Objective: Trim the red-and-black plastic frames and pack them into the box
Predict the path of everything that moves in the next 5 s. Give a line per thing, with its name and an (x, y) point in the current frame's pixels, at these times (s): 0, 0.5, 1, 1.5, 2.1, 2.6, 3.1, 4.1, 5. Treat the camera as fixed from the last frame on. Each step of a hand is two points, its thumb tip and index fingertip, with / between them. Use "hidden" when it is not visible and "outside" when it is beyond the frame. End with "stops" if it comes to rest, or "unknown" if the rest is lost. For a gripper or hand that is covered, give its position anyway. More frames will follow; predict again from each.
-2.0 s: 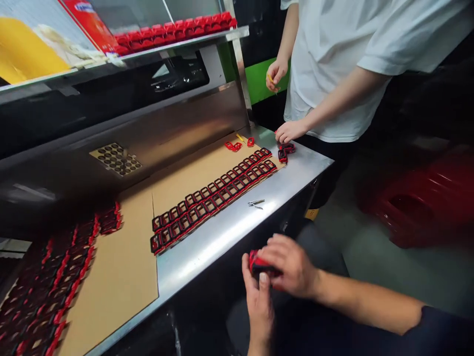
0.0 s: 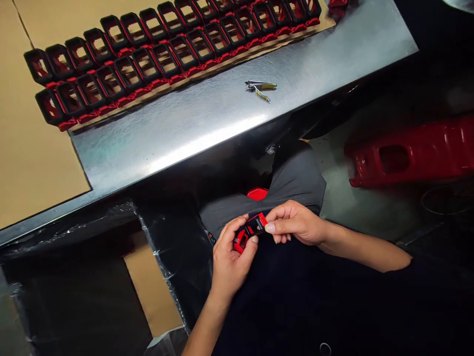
red-and-black plastic frame: (256, 224) (251, 226) (253, 232) (257, 233) (259, 233) (254, 231) (251, 233) (264, 233) (260, 235)
red-and-black plastic frame: (241, 240) (242, 245) (243, 247) (246, 248) (244, 248) (244, 242) (240, 247) (251, 244) (247, 245)
metal nail clipper with yellow handles: (260, 89) (260, 89) (260, 89) (260, 89) (260, 89) (260, 89) (275, 136) (283, 233) (276, 238)
left hand: (253, 236)/(247, 220) (265, 242)/(239, 213) (264, 240)/(241, 215) (265, 243)/(228, 236) (270, 247)/(224, 232) (261, 239)/(246, 213) (266, 245)/(238, 213) (277, 250)/(254, 212) (272, 249)/(249, 213)
right hand: (261, 231)/(264, 235) (262, 244)/(258, 244) (269, 237)/(258, 231) (261, 249)/(254, 236) (264, 233)/(250, 232) (251, 228)/(251, 218) (273, 143)/(268, 134) (280, 249)/(281, 245) (278, 245)/(276, 250)

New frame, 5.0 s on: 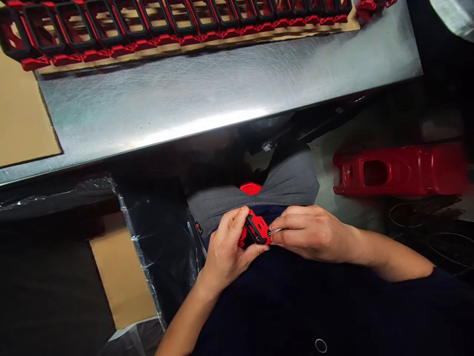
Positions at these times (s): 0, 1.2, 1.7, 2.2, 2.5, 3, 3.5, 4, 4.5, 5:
red-and-black plastic frame: (258, 227) (242, 232) (241, 231) (241, 230) (242, 230) (242, 228) (247, 221) (250, 215) (241, 228) (95, 243)
red-and-black plastic frame: (243, 237) (231, 244) (230, 244) (234, 241) (234, 242) (235, 240) (235, 240) (232, 238) (216, 242) (160, 244)
metal nail clipper with yellow handles: (276, 232) (299, 65) stops
left hand: (267, 243)/(250, 204) (256, 238)/(226, 227) (260, 245)/(226, 220) (260, 249)/(232, 218) (261, 251)/(230, 217) (261, 247)/(233, 214) (258, 247)/(234, 214) (246, 239)/(242, 217) (240, 243)/(239, 213) (103, 239)/(98, 241)
right hand: (277, 239)/(273, 244) (251, 229)/(241, 224) (252, 199)/(251, 215) (250, 246)/(243, 228) (250, 232)/(241, 227) (249, 234)/(242, 225) (253, 225)/(245, 215) (257, 222)/(244, 208) (251, 234)/(236, 223) (236, 200)/(237, 193)

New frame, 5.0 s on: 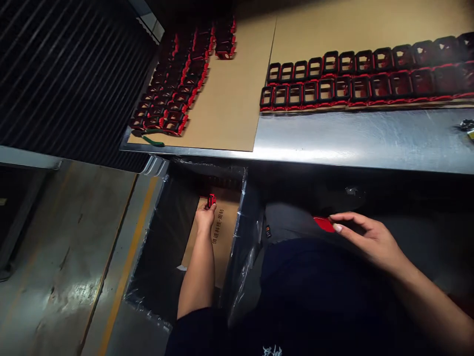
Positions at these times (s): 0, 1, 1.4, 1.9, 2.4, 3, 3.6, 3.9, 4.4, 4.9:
red-and-black plastic frame: (259, 224) (210, 198) (327, 231) (361, 264) (346, 249) (356, 256) (352, 254) (347, 252) (354, 250) (358, 255)
left hand: (216, 200)/(212, 199) (208, 179)/(208, 179) (324, 217)/(317, 210) (362, 283)/(353, 273) (346, 271)/(341, 229) (341, 271)/(343, 224) (354, 269)/(343, 239) (358, 270)/(347, 231) (348, 262)/(346, 225) (347, 264)/(356, 229)
right hand: (333, 225)/(329, 219) (331, 229)/(327, 229) (314, 245)/(314, 239) (351, 252)/(342, 246) (372, 261)/(352, 252) (365, 257)/(354, 263) (359, 266)/(347, 261) (358, 257)/(344, 250) (366, 269)/(355, 241) (372, 265)/(346, 245)

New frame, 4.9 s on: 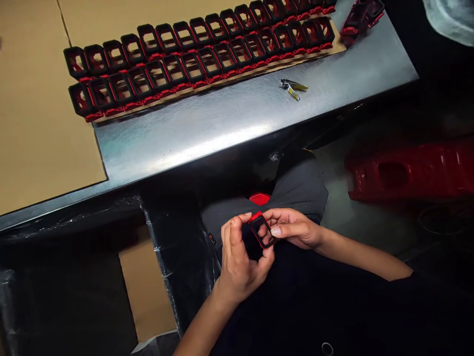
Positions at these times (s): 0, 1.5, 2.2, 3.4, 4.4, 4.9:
red-and-black plastic frame: (261, 230) (255, 226) (259, 232) (264, 243) (255, 231) (267, 237)
metal nail clipper with yellow handles: (293, 88) (276, 219) (273, 254) (285, 248) (271, 266) (278, 245)
left hand: (264, 239)/(237, 218) (255, 240)/(250, 205) (267, 249)/(257, 210) (269, 253)/(254, 219) (265, 234)/(262, 231) (275, 253)/(264, 220)
right hand: (271, 234)/(256, 224) (273, 216)/(270, 222) (265, 260)/(258, 254) (279, 255)/(266, 242) (280, 271)/(276, 269) (285, 239)/(281, 240)

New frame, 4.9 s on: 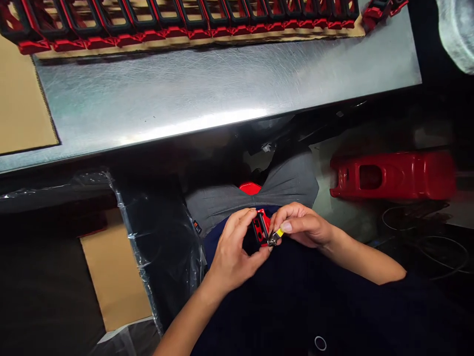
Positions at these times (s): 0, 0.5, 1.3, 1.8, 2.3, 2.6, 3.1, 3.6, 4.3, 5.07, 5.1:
red-and-black plastic frame: (261, 227) (261, 235) (260, 231) (258, 229) (255, 229) (233, 232) (234, 235) (269, 238) (267, 241) stops
metal nail clipper with yellow handles: (276, 236) (283, 226) (279, 236) (276, 235) (273, 235) (286, 164) (295, 69) stops
left hand: (267, 244)/(260, 210) (272, 251)/(254, 216) (273, 251)/(255, 212) (271, 249)/(254, 209) (267, 244)/(247, 207) (254, 249)/(223, 215) (256, 246)/(219, 222) (265, 250)/(273, 214) stops
right hand: (283, 230)/(277, 231) (291, 236)/(286, 233) (282, 249)/(278, 249) (279, 245)/(274, 245) (274, 243)/(268, 244) (286, 171)/(293, 166) (294, 113)/(300, 104) (269, 255)/(260, 247) (265, 259)/(258, 246) (265, 260)/(252, 247) (265, 261)/(252, 247)

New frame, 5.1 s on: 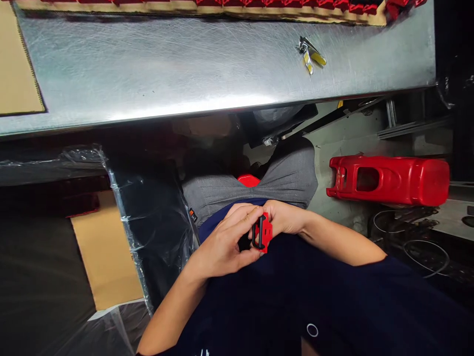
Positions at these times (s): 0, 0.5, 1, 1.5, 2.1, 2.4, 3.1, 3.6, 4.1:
red-and-black plastic frame: (261, 233) (262, 236) (263, 235) (242, 226) (239, 224) (246, 231) (250, 236) (248, 235) (240, 221)
left hand: (261, 246)/(272, 208) (259, 251)/(277, 212) (263, 253)/(277, 212) (255, 249)/(242, 207) (254, 239)/(229, 202) (256, 235)/(243, 213) (258, 240)/(246, 222) (260, 242)/(243, 217) (259, 243)/(234, 201)
right hand: (261, 252)/(248, 238) (256, 252)/(253, 240) (260, 252)/(251, 238) (265, 232)/(245, 222) (252, 221)/(243, 216) (250, 228)/(246, 229) (257, 232)/(250, 237) (256, 231)/(249, 230) (263, 223)/(246, 215)

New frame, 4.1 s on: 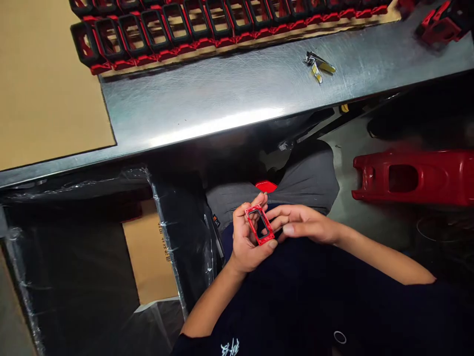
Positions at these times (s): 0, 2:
right hand: (282, 227)/(265, 219) (287, 181)/(286, 179)

